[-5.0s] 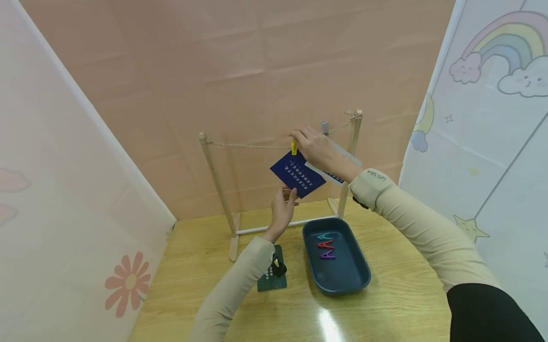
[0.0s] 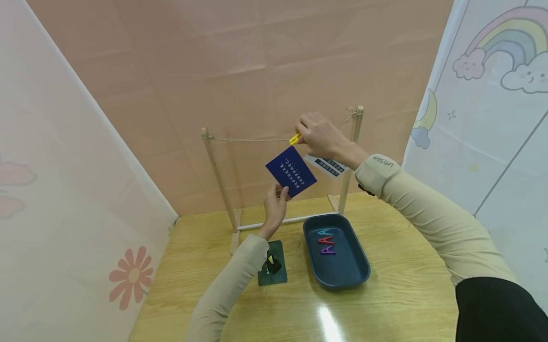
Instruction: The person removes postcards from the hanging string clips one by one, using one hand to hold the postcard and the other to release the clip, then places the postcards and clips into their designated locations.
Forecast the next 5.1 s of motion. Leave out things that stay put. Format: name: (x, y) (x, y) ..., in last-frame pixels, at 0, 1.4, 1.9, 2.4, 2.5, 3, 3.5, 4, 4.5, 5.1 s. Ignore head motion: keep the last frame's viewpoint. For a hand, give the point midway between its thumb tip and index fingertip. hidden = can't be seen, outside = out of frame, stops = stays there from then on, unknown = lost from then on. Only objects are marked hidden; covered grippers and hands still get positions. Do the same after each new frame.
dark blue postcard: (291, 171) (287, 176) (286, 177) (285, 180) (285, 182) (283, 185) (281, 188) (280, 190) (279, 193) (279, 200)
yellow clothespin: (295, 139) (294, 151) (297, 153) (298, 155) (298, 157) (299, 159) (299, 163) (301, 166) (301, 172) (302, 178)
left hand: (292, 187) (287, 191) (287, 192) (285, 196) (285, 196) (283, 199) (280, 203) (278, 205) (277, 208) (276, 214)
right hand: (304, 137) (300, 150) (302, 152) (302, 155) (303, 156) (304, 158) (304, 162) (305, 166) (305, 173) (306, 179)

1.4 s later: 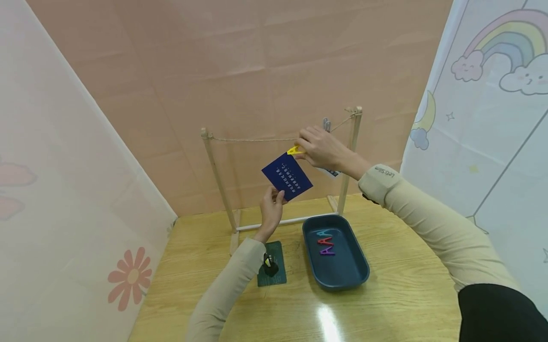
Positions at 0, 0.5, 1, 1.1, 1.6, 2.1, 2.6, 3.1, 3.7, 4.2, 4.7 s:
dark blue postcard: (287, 177) (286, 178) (285, 180) (285, 182) (283, 185) (281, 188) (280, 191) (278, 194) (278, 200) (279, 204) (277, 206)
yellow clothespin: (295, 151) (297, 154) (298, 156) (298, 158) (299, 160) (299, 164) (300, 167) (301, 173) (302, 178) (304, 184) (306, 192)
left hand: (287, 192) (286, 193) (285, 196) (285, 197) (282, 199) (280, 203) (278, 205) (277, 209) (275, 215) (276, 218) (273, 221)
right hand: (300, 150) (302, 153) (302, 155) (303, 156) (304, 158) (304, 163) (305, 167) (305, 174) (306, 179) (309, 186) (310, 195)

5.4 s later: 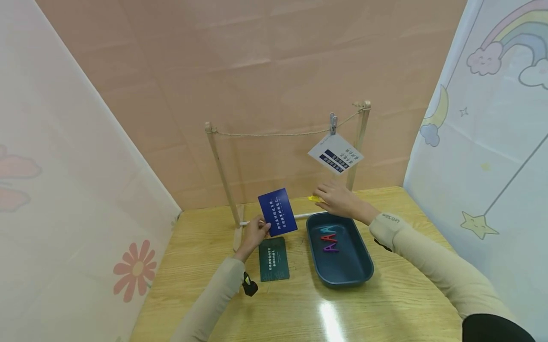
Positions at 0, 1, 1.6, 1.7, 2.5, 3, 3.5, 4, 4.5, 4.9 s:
dark blue postcard: (277, 212) (275, 223) (274, 232) (274, 233) (272, 247) (272, 255) (273, 258) stops
yellow clothespin: (315, 199) (320, 221) (322, 233) (323, 236) (329, 248) (330, 253) stops
left hand: (272, 226) (270, 236) (266, 245) (266, 247) (263, 260) (262, 269) stops
right hand: (319, 202) (325, 225) (328, 238) (329, 240) (335, 254) (337, 258) (338, 261) (338, 262) (335, 260) (334, 257)

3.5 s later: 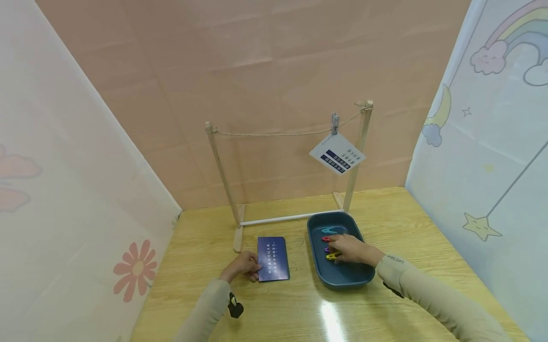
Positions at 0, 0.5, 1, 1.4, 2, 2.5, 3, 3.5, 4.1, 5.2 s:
left hand: (263, 272) (265, 271) (265, 269) (262, 268) (263, 266) (265, 254) (269, 245) (273, 236) (274, 231) (290, 220)
right hand: (339, 262) (339, 263) (336, 261) (335, 258) (334, 251) (337, 239) (335, 232) (333, 220) (335, 211) (339, 189)

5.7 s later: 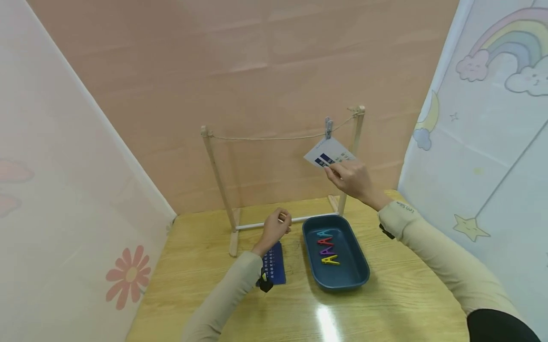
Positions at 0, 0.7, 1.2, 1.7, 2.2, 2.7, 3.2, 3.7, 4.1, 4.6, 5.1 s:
left hand: (295, 218) (302, 211) (313, 205) (319, 196) (322, 195) (325, 191) (327, 184) (330, 181) (328, 180) stops
right hand: (334, 171) (328, 140) (329, 120) (331, 119) stops

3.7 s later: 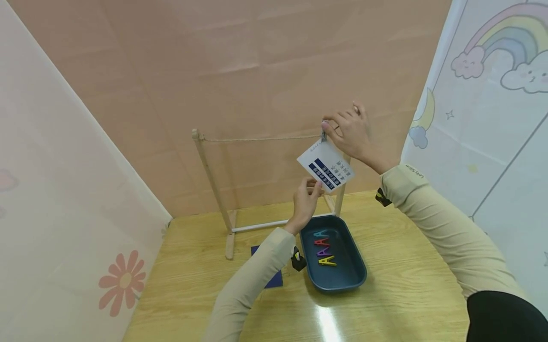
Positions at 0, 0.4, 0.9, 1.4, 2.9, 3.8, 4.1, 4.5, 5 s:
white postcard with navy stripes: (325, 166) (325, 166) (325, 166) (322, 164) (320, 164) (314, 165) (312, 167) (311, 168) (308, 170)
left hand: (325, 182) (323, 181) (321, 179) (319, 179) (316, 179) (311, 181) stops
right hand: (329, 119) (329, 118) (327, 116) (327, 118) (333, 114) (334, 109) (334, 108) (334, 107) (332, 112)

